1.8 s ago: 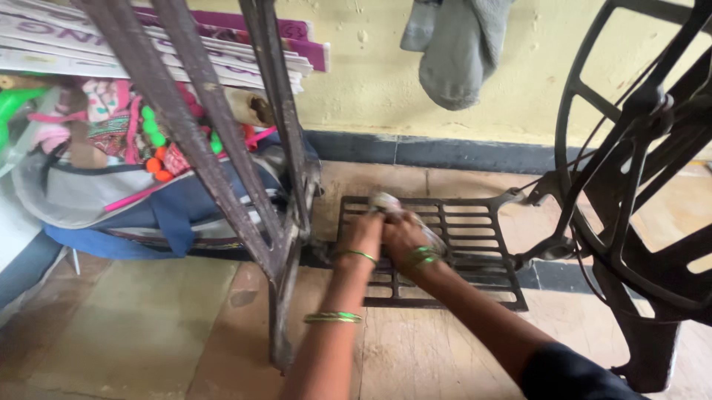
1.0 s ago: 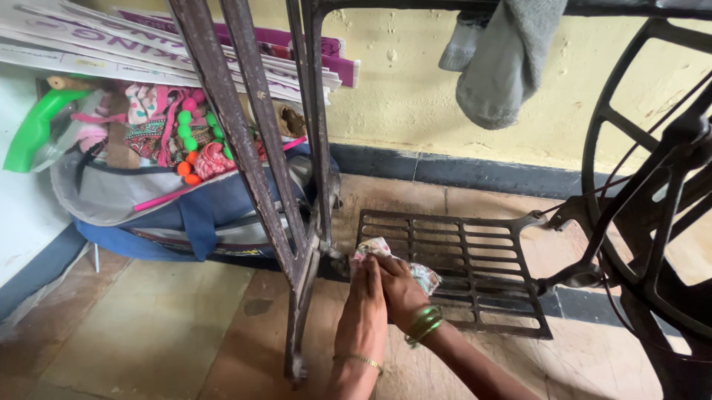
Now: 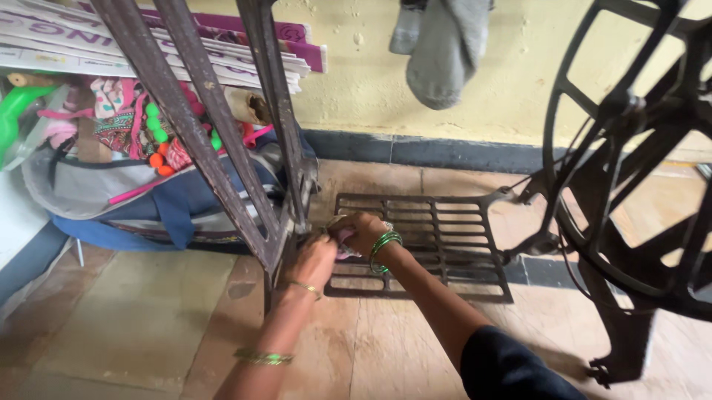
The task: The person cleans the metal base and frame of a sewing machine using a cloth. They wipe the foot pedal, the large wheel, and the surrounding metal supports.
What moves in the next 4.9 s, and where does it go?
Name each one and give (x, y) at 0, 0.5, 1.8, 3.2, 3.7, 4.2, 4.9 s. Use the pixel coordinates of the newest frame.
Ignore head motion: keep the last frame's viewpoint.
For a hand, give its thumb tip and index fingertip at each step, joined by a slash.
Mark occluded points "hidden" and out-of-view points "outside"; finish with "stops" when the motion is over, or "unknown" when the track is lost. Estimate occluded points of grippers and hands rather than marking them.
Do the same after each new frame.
pink and white patterned cloth: (352, 236) (380, 365) (369, 233) (449, 276) (453, 273) (452, 257) (516, 265)
left hand: (326, 248)/(333, 244) (334, 366)/(336, 365) (341, 241)/(334, 231) (445, 304)/(445, 288) (420, 294)/(416, 287) (421, 269)/(423, 271) (529, 286)/(540, 271)
right hand: (345, 237)/(332, 228) (355, 348)/(344, 337) (352, 250)/(353, 230) (479, 312)/(463, 281) (463, 287)/(459, 276) (435, 287)/(432, 276) (535, 302)/(525, 289)

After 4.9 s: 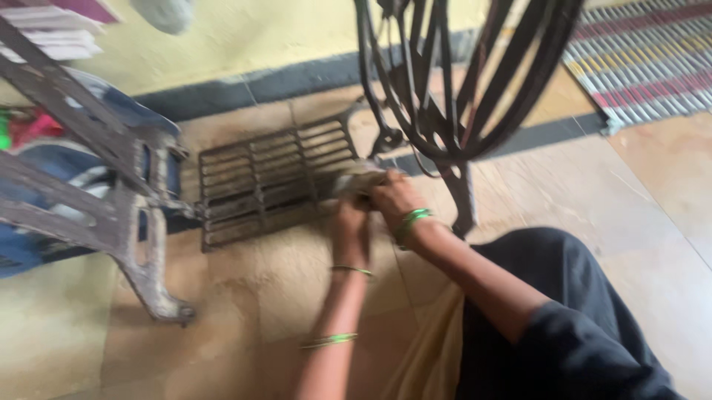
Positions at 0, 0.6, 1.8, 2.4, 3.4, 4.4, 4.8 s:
pink and white patterned cloth: (358, 180) (324, 193) (339, 174) (330, 185) (345, 141) (328, 157) (296, 208)
left hand: (363, 194)/(372, 179) (301, 228)/(309, 212) (314, 216)/(307, 192) (305, 214)/(303, 202) (337, 195)/(323, 165) (313, 194)/(321, 182) (263, 252)/(267, 232)
right hand: (387, 206)/(380, 197) (340, 220)/(326, 195) (336, 203)/(335, 173) (318, 203)/(326, 191) (321, 150)/(328, 157) (328, 170)/(341, 141) (276, 237)/(289, 212)

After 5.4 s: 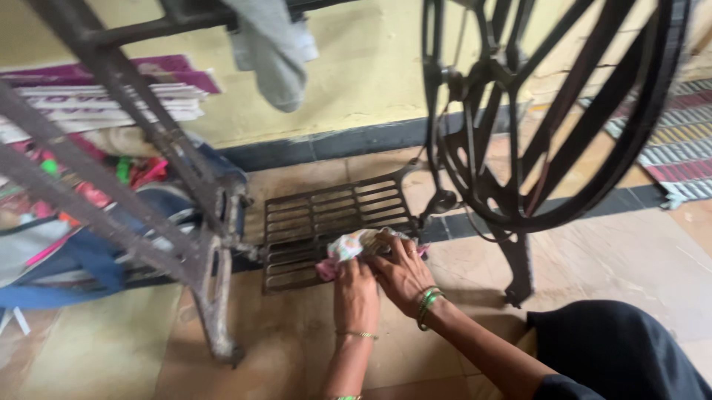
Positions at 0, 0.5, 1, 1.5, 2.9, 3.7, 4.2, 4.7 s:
pink and white patterned cloth: (367, 247) (345, 255) (316, 292) (300, 268) (301, 259) (301, 263) (311, 264) (316, 263)
left hand: (366, 277)/(361, 264) (334, 281)/(333, 269) (312, 317)/(310, 302) (304, 294)/(298, 275) (305, 287)/(299, 263) (284, 292)/(287, 263) (287, 288)/(267, 264) (288, 293)/(273, 263)
right hand: (378, 273)/(370, 255) (349, 282)/(338, 269) (346, 330)/(329, 294) (323, 269)/(323, 241) (312, 282)/(301, 256) (296, 284)/(283, 262) (288, 294)/(278, 263) (280, 282)/(274, 258)

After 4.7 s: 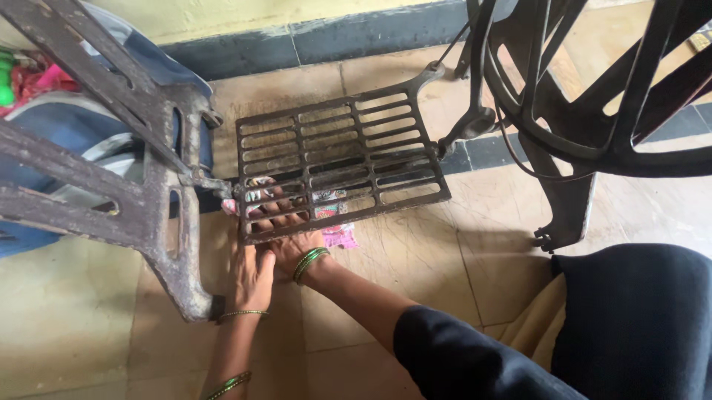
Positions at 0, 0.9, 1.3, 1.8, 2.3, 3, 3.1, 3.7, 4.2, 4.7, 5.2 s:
pink and white patterned cloth: (303, 211) (295, 209) (319, 220) (335, 205) (315, 225) (356, 260) (374, 278) (346, 210) (350, 189) (372, 187) (431, 185)
left hand: (269, 249)/(247, 212) (315, 249)/(294, 218) (312, 231)/(282, 204) (357, 216)/(322, 203) (306, 214)/(280, 198) (337, 290)/(344, 283) (360, 311)/(371, 302) (330, 252)/(324, 234) (366, 231)/(349, 202) (358, 214)/(350, 190) (425, 222)/(427, 200)
right hand: (259, 234)/(250, 204) (313, 245)/(298, 217) (370, 256)/(345, 232) (389, 247)/(393, 207) (379, 256)/(384, 228) (378, 248)/(368, 217) (383, 252)/(371, 231) (364, 270)/(349, 241) (377, 227)/(378, 197) (387, 213)/(394, 181) (450, 200)/(452, 188)

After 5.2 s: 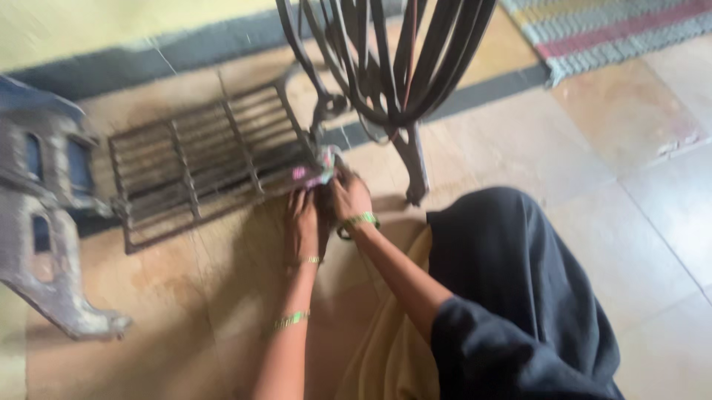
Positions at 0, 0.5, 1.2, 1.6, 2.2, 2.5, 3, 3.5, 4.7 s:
pink and white patterned cloth: (315, 170) (338, 93) (345, 99) (338, 124) outside (342, 78) (307, 68) outside (298, 149)
left hand: (315, 203)/(313, 183) (315, 126)/(308, 111) (320, 111)/(327, 102) (328, 139)/(312, 128) outside (331, 90)/(328, 86) (297, 88)/(291, 84) outside outside
right hand: (333, 180)/(337, 170) (332, 114)/(346, 108) (326, 113)/(346, 113) (323, 147)/(325, 140) (300, 41)/(316, 23) (322, 125)/(331, 126) (318, 109)/(324, 83) outside (301, 95)/(302, 95)

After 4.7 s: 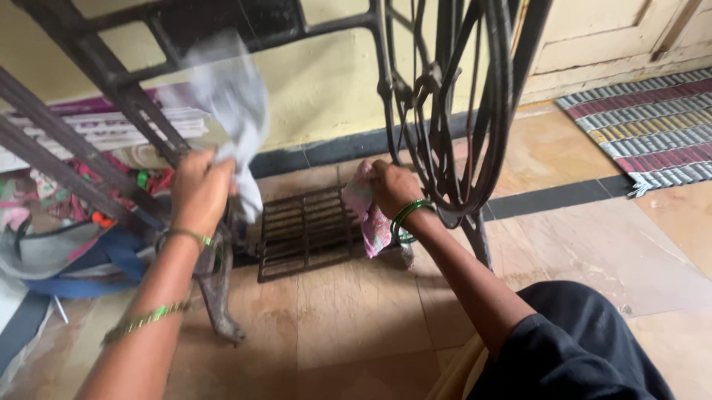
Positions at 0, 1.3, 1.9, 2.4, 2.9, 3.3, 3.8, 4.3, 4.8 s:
pink and white patterned cloth: (369, 209) (348, 244) (237, 31) (315, 44) (163, 61) (121, 59) (124, 72) (127, 60) (128, 94)
grey sock: (231, 122) (543, 253) stops
left hand: (230, 162)/(232, 171) (487, 216)/(486, 205) (170, 44)/outside (185, 68)/(164, 5) outside outside outside (66, 32)/outside (84, 12)/(88, 6)
right hand: (375, 175)/(377, 175) (355, 224)/(352, 215) (179, 45)/outside outside (85, 28)/(105, 15) (50, 29)/outside (76, 52)/(88, 27) (80, 54)/(79, 28) (92, 48)/(96, 38)

